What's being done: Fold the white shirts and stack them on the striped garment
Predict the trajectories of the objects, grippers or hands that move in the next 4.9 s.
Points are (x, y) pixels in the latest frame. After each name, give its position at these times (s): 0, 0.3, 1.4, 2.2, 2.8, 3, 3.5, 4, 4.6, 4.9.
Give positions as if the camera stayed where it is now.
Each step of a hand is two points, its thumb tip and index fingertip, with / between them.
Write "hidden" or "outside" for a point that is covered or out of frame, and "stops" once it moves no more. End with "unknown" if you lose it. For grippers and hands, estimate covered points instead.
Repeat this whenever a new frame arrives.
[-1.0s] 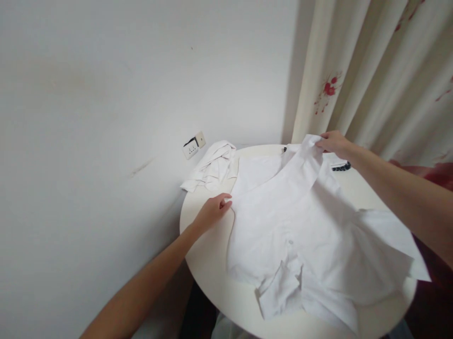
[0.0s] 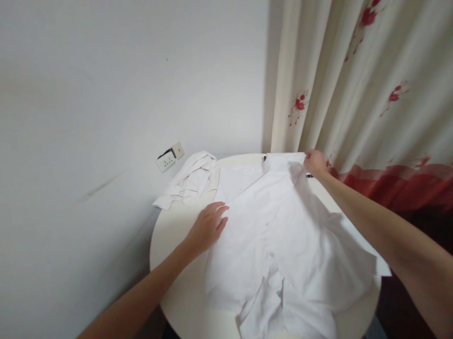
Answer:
white button-up shirt: (283, 240) (282, 248) (282, 248) (282, 248) (282, 248) (282, 248) (280, 247) (300, 269) (270, 246) (277, 245)
left hand: (225, 217)/(229, 209) (241, 232)/(245, 215) (250, 219)/(253, 206) (253, 233)/(257, 215) (252, 229)/(257, 213) (252, 228)/(257, 213) unknown
right hand: (304, 157)/(301, 155) (263, 185)/(261, 174) (260, 192)/(260, 184) (269, 188)/(263, 187) (366, 209)/(362, 208) (375, 211)/(357, 216) (386, 256)/(378, 254) (409, 201)/(394, 198) (296, 193)/(296, 191) (311, 195)/(304, 195)

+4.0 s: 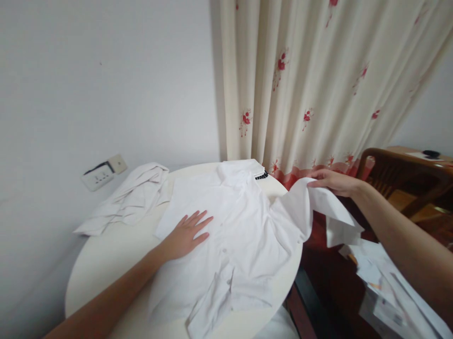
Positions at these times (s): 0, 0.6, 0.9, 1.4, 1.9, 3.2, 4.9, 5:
left hand: (207, 234)/(213, 219) (204, 223)/(208, 213) (222, 258)/(229, 246) (179, 179)/(181, 182) unknown
right hand: (308, 186)/(303, 185) (244, 193)/(245, 192) (258, 194)/(253, 195) (254, 195)/(254, 200) (257, 199)/(259, 205) (264, 199)/(261, 203) (282, 232)/(287, 240) (275, 215)/(276, 221)

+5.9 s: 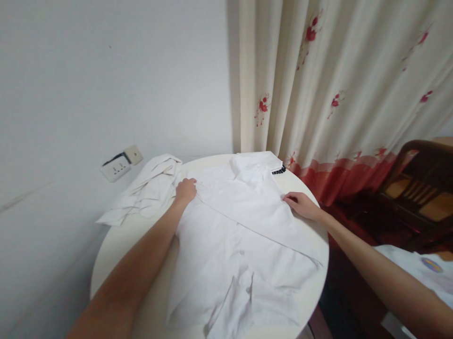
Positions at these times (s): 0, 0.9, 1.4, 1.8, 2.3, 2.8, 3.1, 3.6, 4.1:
white button-up shirt: (242, 245) (243, 245) (243, 245) (243, 245) (244, 242) (241, 259) (234, 276) (236, 277) (235, 287)
left hand: (193, 185)/(196, 182) (233, 198)/(234, 188) (217, 190)/(214, 183) (217, 191)/(213, 183) (226, 203)/(230, 192) (208, 227)/(212, 211) (200, 243)/(207, 224) (200, 244)/(206, 226) (190, 293)/(202, 262)
right hand: (285, 199)/(282, 202) (269, 230)/(265, 213) (288, 221)/(286, 206) (263, 206)/(261, 192) (257, 216)/(256, 202) (256, 226)/(255, 210) (256, 242)/(254, 223) (249, 229)/(245, 213) (271, 281)/(254, 259)

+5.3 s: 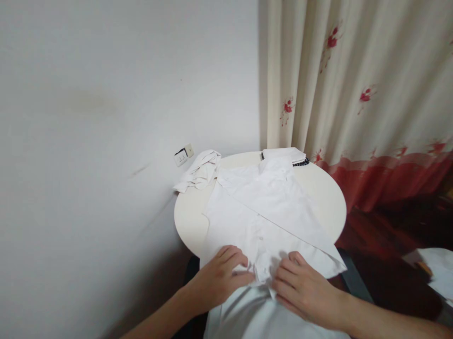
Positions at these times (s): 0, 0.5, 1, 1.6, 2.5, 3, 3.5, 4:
white button-up shirt: (265, 231) (266, 231) (265, 232) (265, 228) (258, 204) (262, 206) (258, 190) (258, 194)
left hand: (248, 279)/(248, 281) (246, 282)/(254, 279) (241, 280)/(250, 277) (244, 273)/(255, 265) (241, 209)/(231, 214) (218, 217)/(222, 212) (216, 192)/(217, 189) (221, 194)/(223, 192)
right hand: (277, 300)/(275, 291) (279, 289)/(274, 287) (289, 279)/(276, 265) (294, 287)/(278, 269) (274, 204)/(269, 199) (301, 206)/(309, 216) (300, 178)/(301, 182) (292, 185)/(292, 189)

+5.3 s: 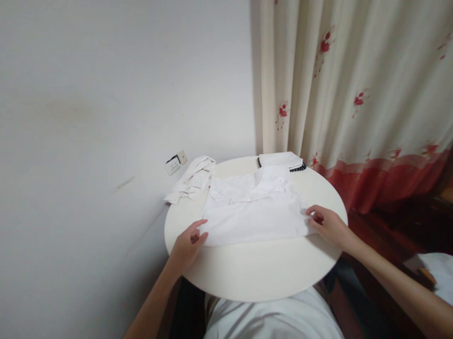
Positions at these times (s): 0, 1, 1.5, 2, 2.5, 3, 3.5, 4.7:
white button-up shirt: (253, 209) (255, 227) stops
left hand: (207, 234)/(207, 224) (206, 196)/(204, 195) (203, 193)/(203, 189) (246, 203)/(247, 195) (228, 197)/(227, 190) (221, 199)/(228, 196) (185, 241)/(185, 237) (222, 247)/(227, 233)
right hand: (309, 220)/(306, 217) (289, 182)/(290, 179) (291, 180)/(293, 175) (250, 198)/(250, 189) (261, 185)/(261, 179) (278, 188)/(273, 180) (316, 215)/(313, 217) (292, 233)/(286, 224)

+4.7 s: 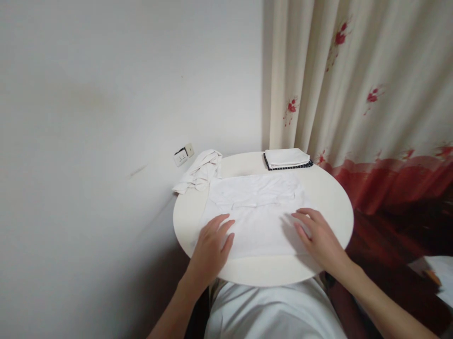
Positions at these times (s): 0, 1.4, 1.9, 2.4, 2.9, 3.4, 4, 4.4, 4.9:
left hand: (229, 235)/(233, 223) (228, 227)/(229, 212) (215, 272)/(223, 239) (200, 255)/(220, 245) (195, 264)/(209, 258) (200, 208)/(193, 215) (217, 196)/(208, 201) (219, 193)/(220, 189) (251, 214)/(249, 201)
right hand: (297, 226)/(291, 217) (288, 223)/(286, 207) (313, 255)/(297, 231) (327, 249)/(309, 239) (335, 247)/(321, 241) (319, 191)/(319, 193) (288, 186)/(289, 188) (290, 185)/(291, 184) (272, 207)/(272, 195)

